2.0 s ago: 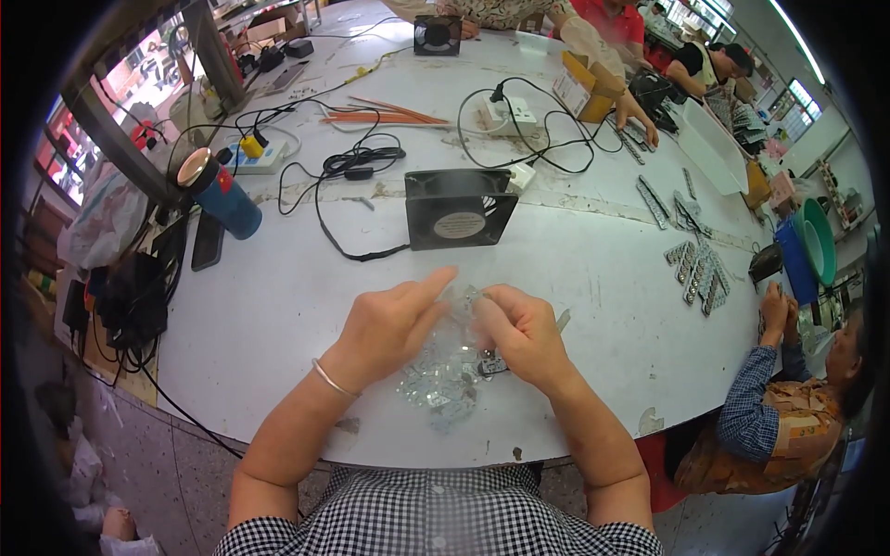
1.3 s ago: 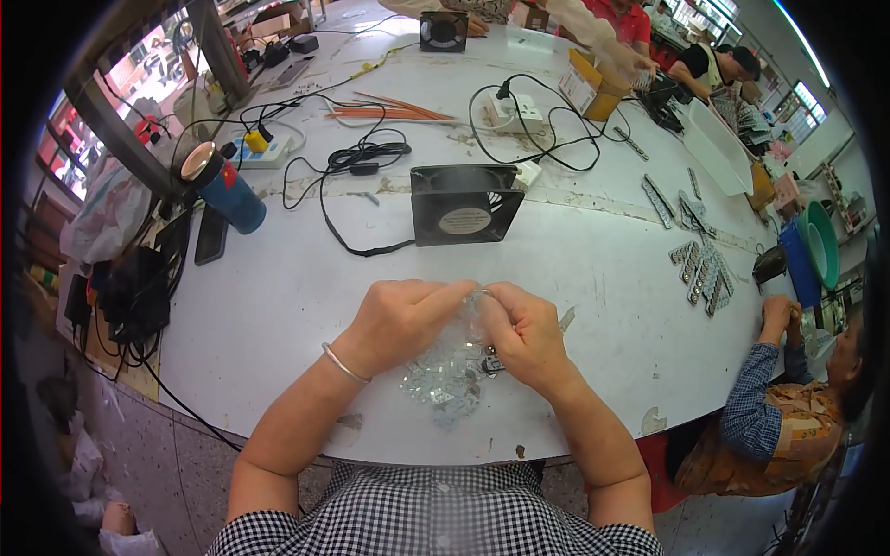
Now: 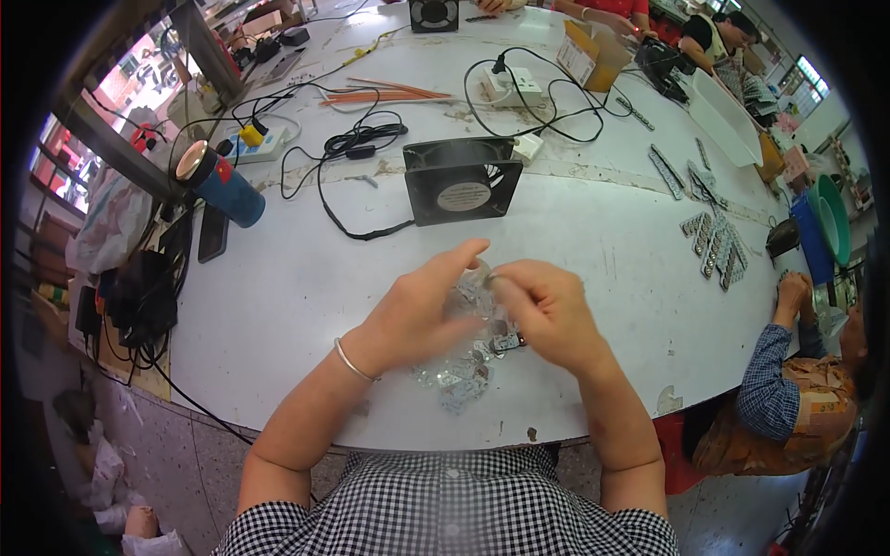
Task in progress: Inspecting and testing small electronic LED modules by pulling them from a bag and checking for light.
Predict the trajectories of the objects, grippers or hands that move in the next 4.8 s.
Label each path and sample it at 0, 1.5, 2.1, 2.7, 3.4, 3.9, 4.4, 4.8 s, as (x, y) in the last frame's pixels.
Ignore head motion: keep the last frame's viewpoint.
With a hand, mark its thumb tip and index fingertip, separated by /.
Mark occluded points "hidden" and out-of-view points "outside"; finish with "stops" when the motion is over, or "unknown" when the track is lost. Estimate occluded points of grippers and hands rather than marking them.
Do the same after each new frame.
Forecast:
small LED module: (485, 278) (468, 317) (478, 277) (479, 271) (477, 282) (462, 298) (461, 308) (470, 297)
left hand: (477, 317)/(483, 244) (452, 350)/(455, 336) (455, 296)/(466, 269) (458, 285)/(463, 269) (465, 297)/(466, 283) (472, 323)/(486, 238) (475, 335)/(498, 255) (460, 330)/(450, 320)
right hand: (503, 283)/(496, 282) (477, 326)/(465, 336) (488, 287)/(482, 290) (492, 278)/(483, 278) (489, 287)/(481, 286) (474, 307)/(468, 303) (467, 322)/(464, 318) (483, 307)/(479, 302)

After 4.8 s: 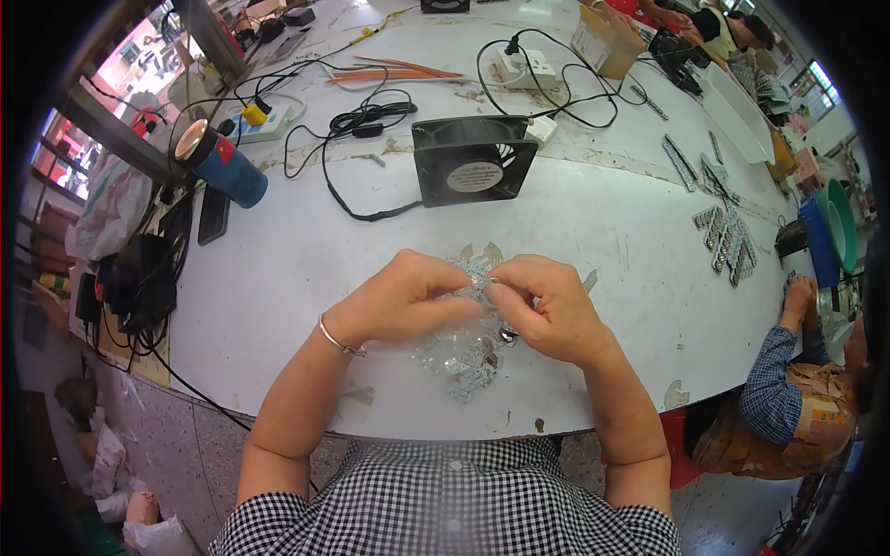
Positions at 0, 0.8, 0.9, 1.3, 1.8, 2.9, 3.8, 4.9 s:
small LED module: (481, 282) (491, 265) (491, 265) (491, 263) (495, 253) (479, 278) (485, 298) (485, 263)
left hand: (470, 317)/(459, 305) (465, 284)/(479, 259) (466, 283)/(478, 262) (463, 282)/(476, 260) (478, 280)/(478, 264) (479, 307)/(493, 242) (471, 320)/(472, 317) (463, 279)/(472, 260)
right hand: (495, 292)/(491, 288) (497, 276)/(497, 273) (496, 277)/(494, 272) (498, 274)/(494, 271) (505, 257)/(494, 263) (489, 287)/(481, 281) (497, 304)/(490, 314) (495, 275)/(492, 279)

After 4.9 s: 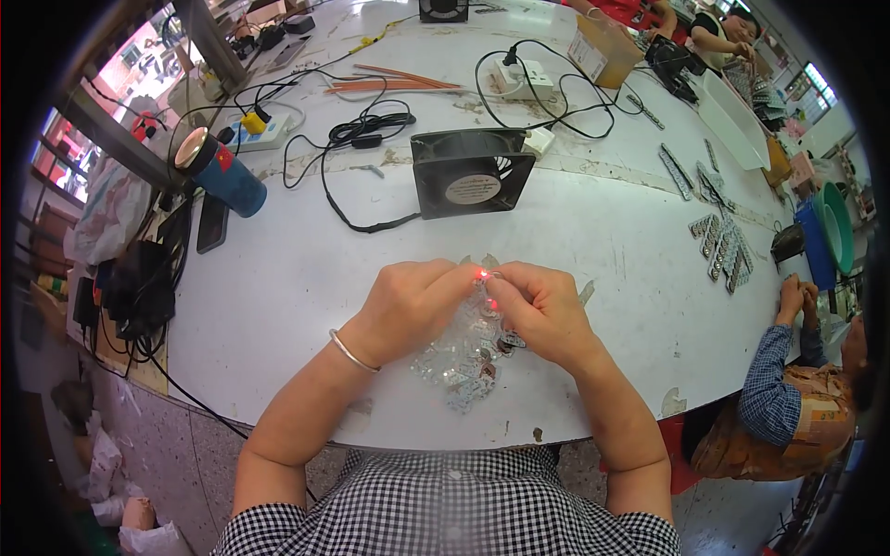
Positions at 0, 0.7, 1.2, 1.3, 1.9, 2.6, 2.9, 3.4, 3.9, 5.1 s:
small LED module: (484, 275) (486, 277) (485, 283) (475, 284) (475, 289) (486, 296) (485, 309) (491, 276) (492, 276) (494, 265)
left hand: (462, 291)/(471, 272) (472, 291)/(471, 278) (460, 306)/(483, 252) (454, 308)/(482, 245) (464, 308)/(483, 240) (476, 312)/(472, 311) (476, 326)/(473, 336) (465, 287)/(477, 263) (468, 297)/(480, 273) (471, 284)/(482, 261)
right hand: (493, 287)/(491, 291) (493, 286)/(483, 287) (488, 301)/(484, 295) (478, 304)/(476, 303) (483, 302)/(483, 303) (494, 304)/(496, 308) (496, 310)/(483, 317) (499, 286)/(494, 295) (498, 286)/(491, 292) (501, 274)/(496, 278)

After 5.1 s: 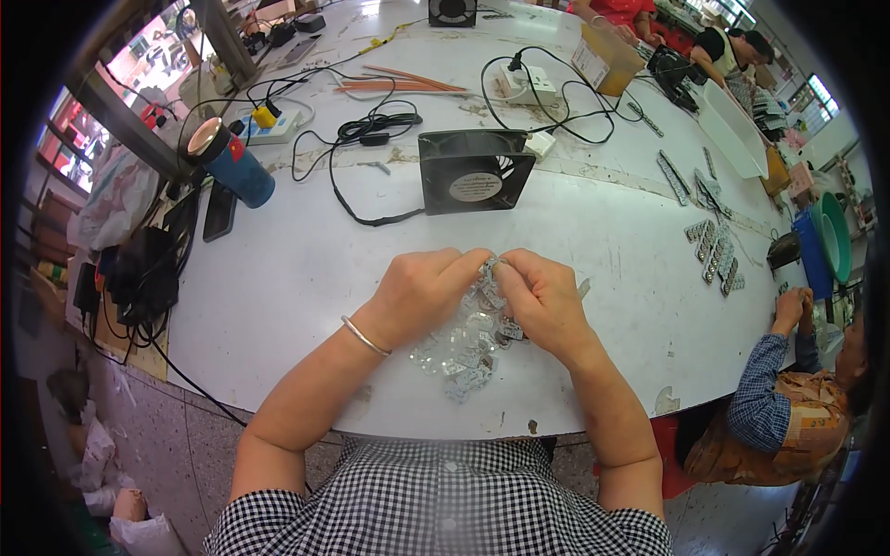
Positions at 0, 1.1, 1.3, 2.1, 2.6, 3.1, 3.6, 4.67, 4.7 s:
small LED module: (494, 260) (489, 255) (478, 245) (451, 217) (466, 225) (485, 286) (482, 266) (465, 277) (465, 277)
left hand: (471, 277)/(482, 255) (472, 268)/(477, 255) (463, 258)/(467, 246) (440, 240)/(443, 212) (456, 250)/(457, 232) (470, 292)/(477, 276) (451, 294)/(494, 227) (454, 297)/(484, 226) (455, 296)/(484, 227)
right hand: (500, 268)/(495, 272) (499, 262)/(501, 262) (488, 249)/(491, 247) (460, 211)/(458, 220) (474, 223)/(469, 231) (492, 294)/(492, 298) (489, 278)/(480, 280) (472, 283)/(468, 303) (472, 282)/(468, 303)

